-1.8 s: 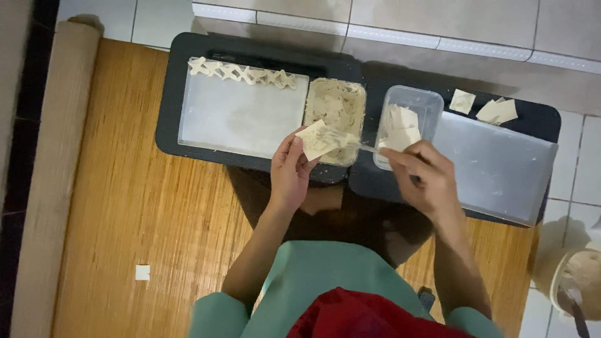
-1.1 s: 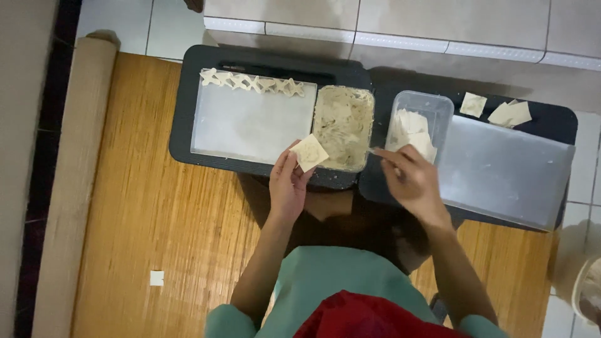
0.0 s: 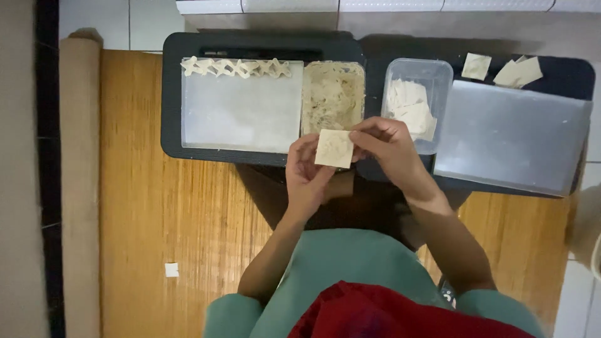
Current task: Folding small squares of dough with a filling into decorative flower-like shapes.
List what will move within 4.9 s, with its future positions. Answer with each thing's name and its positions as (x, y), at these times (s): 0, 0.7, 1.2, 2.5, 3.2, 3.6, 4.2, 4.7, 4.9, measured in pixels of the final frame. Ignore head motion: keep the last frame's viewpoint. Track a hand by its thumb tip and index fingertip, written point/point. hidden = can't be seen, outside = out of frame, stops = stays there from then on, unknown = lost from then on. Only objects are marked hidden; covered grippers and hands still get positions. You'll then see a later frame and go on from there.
dough square with filling: (334, 148) (362, 157) (362, 153) (361, 148) (370, 148) (369, 145) (387, 158) (392, 169) (393, 154)
left hand: (336, 163)/(315, 136) (364, 168)/(331, 126) (367, 170)/(325, 120) (370, 154)/(338, 129) (373, 153)/(351, 128) (377, 148)/(360, 134) (389, 164)/(361, 131) (392, 172)/(377, 140) (396, 172)/(393, 146)
right hand: (350, 134)/(346, 132) (381, 135)/(375, 133) (380, 131)/(377, 123) (384, 130)/(375, 119) (383, 128)/(379, 128) (389, 137)/(375, 136) (395, 168)/(393, 155) (389, 177)/(396, 165) (393, 155)/(392, 150)

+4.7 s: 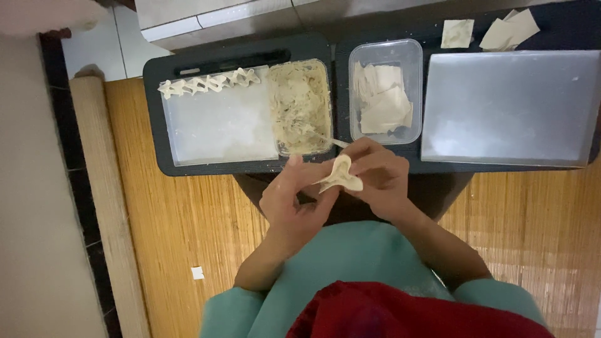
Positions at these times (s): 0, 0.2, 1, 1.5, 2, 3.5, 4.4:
dough square with filling: (341, 176) (344, 158) (341, 162) (347, 156) (346, 156) (326, 159) (304, 154)
left hand: (342, 178)/(308, 153) (344, 178)/(331, 155) (337, 181)/(294, 158) (345, 165)/(300, 149) (344, 165)/(297, 150) (325, 168)/(284, 161) (306, 161)/(267, 161)
right hand: (345, 181)/(349, 169) (352, 156)/(351, 151) (345, 163)/(342, 146) (354, 152)/(344, 143) (348, 156)/(346, 146) (325, 157)/(323, 140) (316, 173)/(316, 151)

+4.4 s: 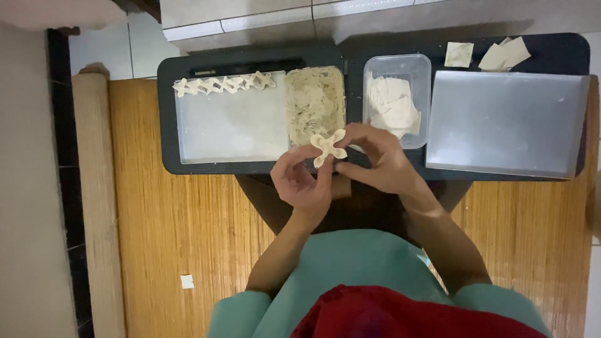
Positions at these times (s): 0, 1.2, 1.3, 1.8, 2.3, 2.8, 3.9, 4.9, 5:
dough square with filling: (328, 147) (344, 158) (344, 157) (331, 156) (303, 163) (278, 157) (305, 166) (288, 170) (289, 170)
left hand: (330, 153)/(295, 150) (339, 157)/(310, 149) (337, 157)/(309, 149) (329, 161)/(296, 147) (302, 168)/(278, 161) (279, 162)/(254, 157) (301, 168)/(268, 156) (288, 173)/(250, 158) (290, 173)/(251, 158)
right hand: (336, 168)/(338, 145) (348, 152)/(343, 151) (348, 150)/(343, 151) (332, 151)/(329, 147) (307, 158)/(304, 157) (291, 169)/(290, 154) (309, 160)/(304, 155) (291, 164)/(288, 161) (293, 165)/(288, 161)

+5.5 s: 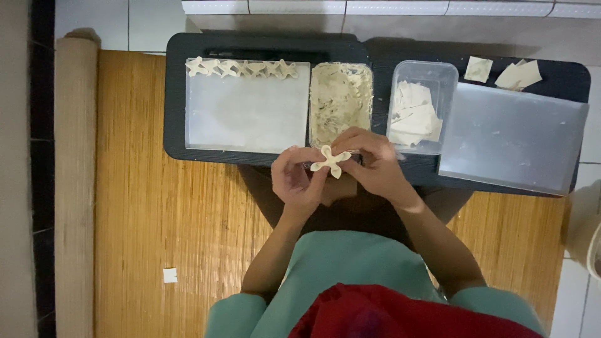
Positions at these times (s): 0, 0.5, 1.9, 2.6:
dough square with filling: (331, 161) (324, 151) (295, 143) (293, 140)
left hand: (326, 163)/(293, 146) (321, 153)/(305, 136) (294, 143)/(291, 139) (292, 144)/(290, 137)
right hand: (334, 159)/(332, 154) (329, 151)/(328, 142) (298, 142)/(291, 135) (300, 141)/(292, 131)

